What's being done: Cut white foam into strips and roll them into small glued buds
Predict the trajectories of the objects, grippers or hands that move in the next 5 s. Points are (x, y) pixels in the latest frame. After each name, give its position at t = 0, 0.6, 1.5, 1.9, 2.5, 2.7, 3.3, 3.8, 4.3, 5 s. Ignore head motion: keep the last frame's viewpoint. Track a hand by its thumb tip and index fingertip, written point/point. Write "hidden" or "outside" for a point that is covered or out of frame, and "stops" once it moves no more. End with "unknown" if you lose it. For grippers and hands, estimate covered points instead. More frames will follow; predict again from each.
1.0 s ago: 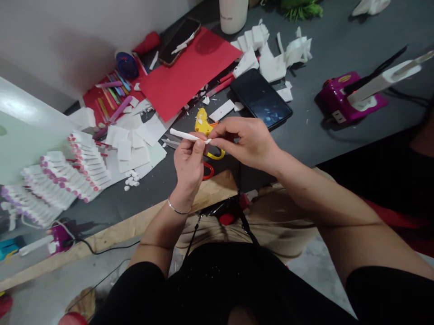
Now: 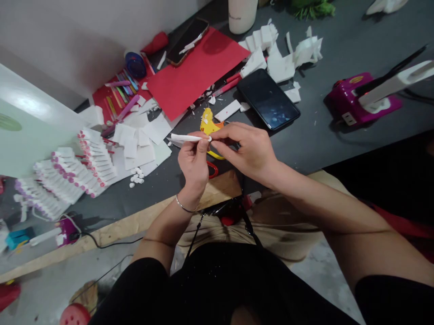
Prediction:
white foam strip: (192, 139) (189, 143) (199, 137) (195, 139) (196, 138) (196, 141) (194, 139) (201, 141) (214, 139) (211, 140)
left hand: (205, 138)/(207, 138) (203, 138)/(202, 138) (214, 142)/(212, 140) (208, 136)/(207, 137) (204, 137)/(208, 137) (205, 139)/(206, 138) (204, 138)/(202, 135) (212, 142)/(209, 132) (216, 143)/(213, 137) (217, 140)/(210, 143)
right hand: (213, 141)/(207, 144) (208, 143)/(206, 146) (218, 142)/(219, 146) (214, 137)/(211, 141) (213, 135)/(206, 139) (211, 137)/(206, 141) (209, 139)/(205, 141) (216, 139)/(213, 143) stops

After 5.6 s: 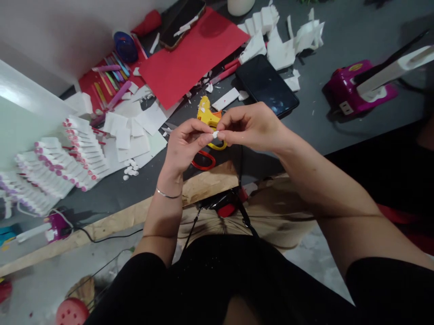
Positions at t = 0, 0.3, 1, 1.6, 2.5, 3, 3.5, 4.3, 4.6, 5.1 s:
white foam strip: (215, 135) (215, 142) (210, 125) (211, 124) (217, 141) (210, 127) (211, 126) (214, 124) (214, 126) (213, 131)
left hand: (216, 137)/(206, 133) (218, 145)/(213, 133) (211, 128)/(212, 124) (211, 129)/(209, 125) (218, 144)/(220, 129) (213, 130)/(210, 127) (213, 131)/(209, 127) (212, 129)/(213, 128) (213, 131)/(208, 129) (211, 132)/(209, 133)
right hand: (211, 139)/(213, 138) (213, 147)/(215, 145) (210, 129)/(209, 131) (213, 130)/(211, 132) (218, 148)/(217, 144) (207, 130)/(212, 129) (209, 131)/(210, 132) (211, 130)/(215, 130) (213, 132)/(215, 133) (211, 136)/(214, 135)

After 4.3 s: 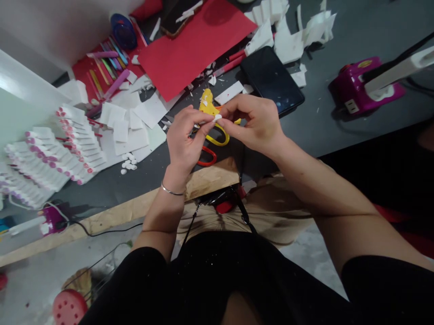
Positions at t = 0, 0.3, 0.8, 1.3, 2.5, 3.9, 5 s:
white foam strip: (217, 117) (217, 120) (216, 125) (219, 134) (214, 118) (217, 126) (217, 130)
left hand: (215, 123)/(216, 122) (216, 125)/(210, 123) (215, 126)/(211, 127) (221, 138)/(220, 126) (214, 120)/(213, 117) (218, 131)/(220, 120) (222, 133)/(222, 123)
right hand: (214, 124)/(217, 124) (215, 127)/(218, 128) (214, 131)/(216, 130) (223, 146)/(220, 137) (209, 127)/(215, 124) (219, 130)/(219, 131) (216, 131)/(214, 137)

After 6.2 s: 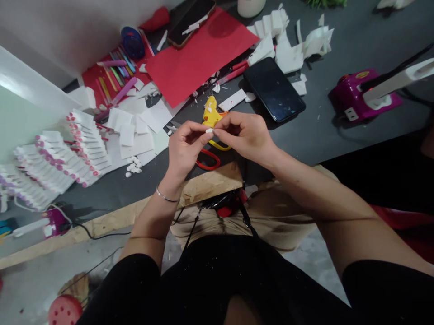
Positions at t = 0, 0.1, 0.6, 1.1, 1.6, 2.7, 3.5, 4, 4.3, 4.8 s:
white foam strip: (209, 131) (208, 133) (208, 135) (190, 130) (160, 129) (198, 118) (201, 120) stops
yellow hot glue gun: (212, 115) (212, 115) (212, 115) (212, 115) (210, 118) (266, 92) (253, 106) (243, 127) (240, 131) (241, 132)
left hand: (217, 135)/(208, 133) (218, 139)/(206, 135) (217, 142)/(212, 131) (194, 133)/(190, 129) (159, 130)/(160, 130) (202, 117)/(199, 119) (205, 119)/(201, 120) (206, 123)/(203, 121) stops
right hand: (210, 133)/(213, 137) (209, 134)/(213, 138) (209, 136)/(213, 140) (227, 105)/(233, 110) (224, 127)/(221, 118) (272, 88)/(253, 118) (269, 100)/(247, 131) (233, 145)/(239, 145) (228, 151)/(239, 147) (223, 154)/(240, 148)

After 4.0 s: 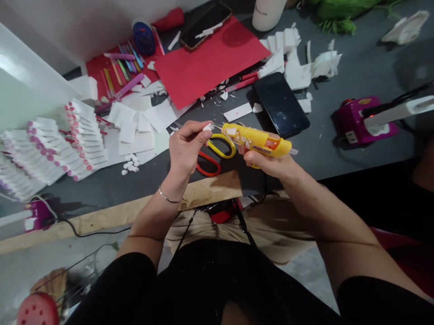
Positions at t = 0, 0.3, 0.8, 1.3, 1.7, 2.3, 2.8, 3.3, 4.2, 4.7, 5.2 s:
yellow hot glue gun: (256, 141) (252, 144) (251, 145) (250, 146) (249, 147) (248, 149) (246, 151) (246, 151) (252, 151) (250, 152) (247, 153)
left hand: (215, 131)/(210, 127) (216, 131)/(211, 127) (216, 132)/(211, 127) (214, 125)/(207, 126) (216, 127)/(209, 127) (214, 131)/(209, 127) (213, 128)/(208, 127) (213, 128)/(208, 127) (212, 121)/(205, 128) stops
right hand: (240, 156)/(244, 155) (235, 162)/(244, 157) (229, 164)/(245, 158) (229, 166)/(246, 159) (226, 170)/(248, 159) (223, 169)/(248, 158) (223, 167)/(249, 159) (224, 167)/(248, 159) (227, 172)/(250, 160) (228, 175)/(251, 162) (225, 172)/(247, 162)

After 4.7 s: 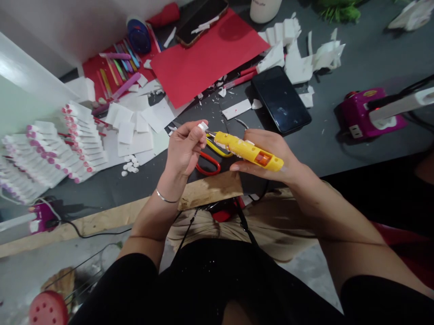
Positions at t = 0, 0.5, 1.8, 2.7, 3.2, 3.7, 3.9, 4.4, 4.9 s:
white foam strip: (203, 126) (204, 128) (200, 128) (201, 129) (202, 130) (195, 125) (191, 120) (201, 124) (206, 133)
yellow hot glue gun: (248, 151) (245, 153) (244, 157) (243, 154) (249, 146) (268, 136) (285, 117) (237, 124) (226, 133)
left hand: (206, 119)/(203, 127) (207, 119)/(204, 132) (202, 115)/(200, 129) (201, 119)/(202, 126) (201, 115)/(202, 129) (189, 111)/(197, 119) (184, 111)/(193, 117) (207, 118)/(199, 125) (211, 123)/(196, 137)
right hand: (227, 175)/(250, 160) (224, 172)/(246, 160) (224, 174)/(245, 160) (222, 175)/(241, 160) (229, 171)/(242, 162) (253, 159)/(246, 156) (254, 143)/(263, 133) (225, 137)/(236, 120) (230, 143)/(217, 130)

